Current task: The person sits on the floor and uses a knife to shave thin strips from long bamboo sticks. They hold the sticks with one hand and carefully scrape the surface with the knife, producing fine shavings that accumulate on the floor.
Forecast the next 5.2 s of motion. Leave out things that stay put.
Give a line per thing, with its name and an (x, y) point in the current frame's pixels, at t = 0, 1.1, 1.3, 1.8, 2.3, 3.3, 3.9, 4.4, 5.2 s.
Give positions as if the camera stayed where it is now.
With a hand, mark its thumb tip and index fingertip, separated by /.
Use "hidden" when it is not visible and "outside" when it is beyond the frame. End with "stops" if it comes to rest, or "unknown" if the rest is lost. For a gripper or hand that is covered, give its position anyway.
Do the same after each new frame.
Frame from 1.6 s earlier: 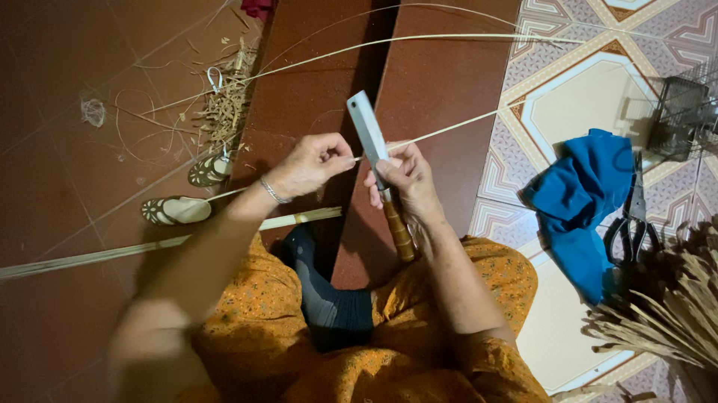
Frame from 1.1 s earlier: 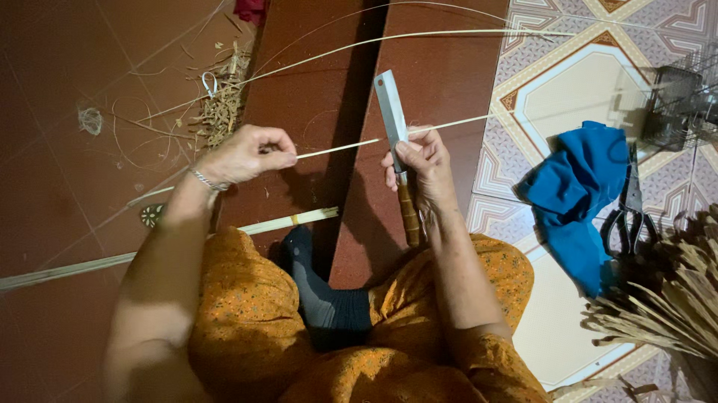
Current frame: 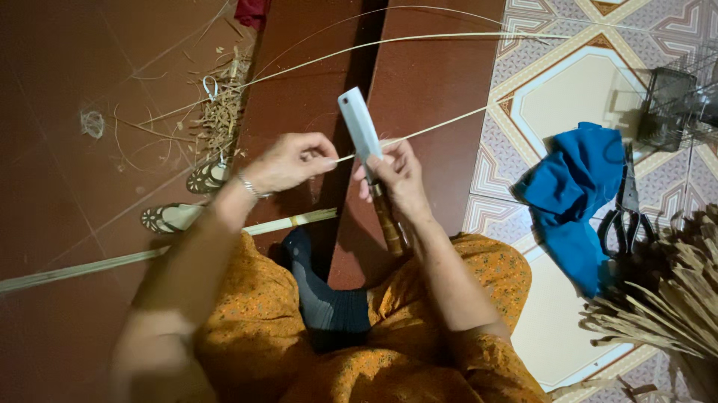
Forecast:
knife with wooden handle: (372, 171) (423, 152) (399, 161) (408, 158) (445, 148) (384, 172) (385, 171) (432, 155) (500, 148)
long thin bamboo strip: (342, 159) (303, 154) (293, 163) (277, 161) (259, 154) (296, 162) (312, 177) (287, 166) (254, 148)
left hand: (332, 166)/(332, 165) (278, 164)/(280, 161) (317, 166)/(318, 166) (315, 158)/(314, 157) (287, 153)/(283, 151) (336, 150)/(338, 148) (354, 163)/(355, 163) (322, 160)/(327, 158) (266, 148)/(271, 143)
right hand: (372, 155)/(379, 149) (425, 135)/(433, 130) (400, 143)/(408, 139) (411, 141)/(417, 136) (451, 131)/(458, 129) (381, 154)/(377, 136) (387, 156)/(387, 148) (436, 138)/(439, 130) (516, 127)/(511, 133)

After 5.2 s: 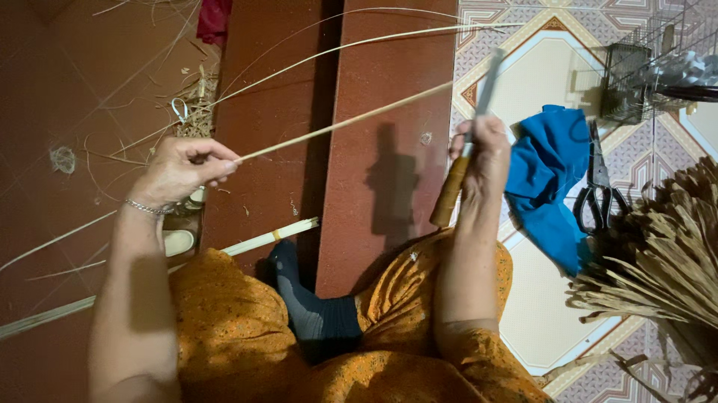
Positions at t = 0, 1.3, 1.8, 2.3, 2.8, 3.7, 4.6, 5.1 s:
knife with wooden handle: (469, 139) (401, 152) (346, 187) (366, 171) (342, 189) (376, 163) (380, 159) (363, 168)
long thin bamboo strip: (222, 167) (271, 184) (279, 172) (265, 179) (278, 194) (252, 187) (242, 189) (286, 178)
left hand: (234, 166)/(239, 160) (294, 174)/(301, 174) (306, 166)/(307, 161) (297, 169)/(297, 170) (316, 177)/(317, 181) (277, 181)/(281, 179) (269, 184)/(267, 184) (281, 187)/(285, 180)
right hand: (481, 117)/(478, 123) (396, 138)/(390, 111) (338, 165)/(331, 154) (359, 149)/(353, 137) (334, 171)/(332, 166) (373, 146)/(375, 137) (380, 143)/(383, 136) (360, 150)/(363, 149)

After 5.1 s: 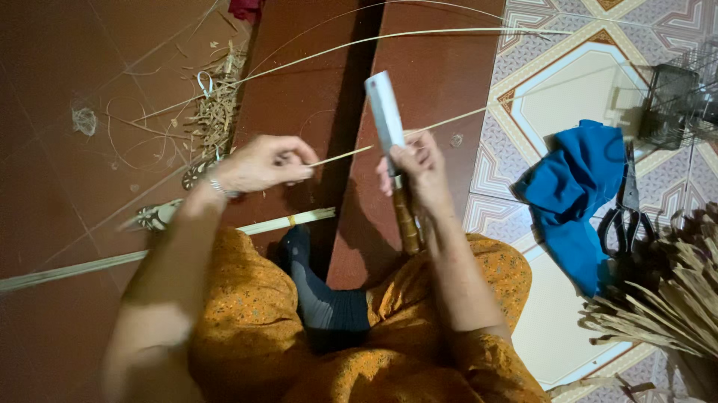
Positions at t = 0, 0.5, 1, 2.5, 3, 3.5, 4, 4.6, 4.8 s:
knife with wooden handle: (394, 163) (397, 164) (459, 146) (460, 148) (379, 178) (377, 170) (371, 177) (354, 187) (365, 179)
long thin bamboo strip: (314, 165) (319, 165) (243, 154) hidden (266, 133) (347, 151) (355, 159) (357, 157) (350, 159)
left hand: (307, 174)/(311, 167) (323, 166)/(322, 170) (274, 154)/(273, 155) unknown
right hand: (393, 145)/(395, 144) (397, 145)/(399, 140) (467, 125)/(470, 111) (466, 132)/(457, 104) (375, 160)/(365, 132) (375, 158)/(375, 145) (369, 154)/(368, 153) (349, 170)/(348, 165) (361, 160)/(360, 157)

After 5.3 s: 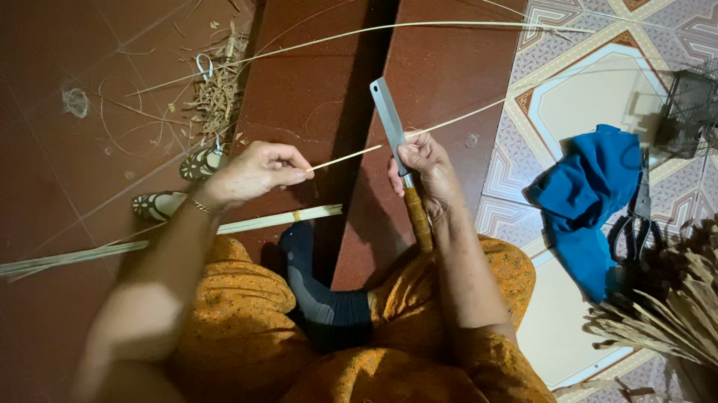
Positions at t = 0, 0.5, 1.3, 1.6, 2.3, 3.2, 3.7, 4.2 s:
knife with wooden handle: (403, 166) (410, 160) (398, 165) (414, 159) (424, 154) (415, 158) (412, 157) (381, 173)
long thin bamboo strip: (337, 161) (317, 163) (338, 161) (314, 160) (284, 159) (306, 163) (282, 168) (315, 171)
left hand: (305, 176)/(310, 176) (289, 181)/(292, 178) (324, 168)/(322, 171) (297, 169)/(295, 172) (260, 170)/(263, 168) (300, 168)/(299, 170) (282, 168)/(283, 170) (333, 166)/(332, 167)
right hand: (401, 146)/(399, 144) (409, 138)/(410, 136) (398, 145)/(400, 144) (415, 137)/(417, 134) (425, 130)/(427, 132) (417, 138)/(418, 135) (414, 135)/(413, 135) (383, 152)/(382, 149)

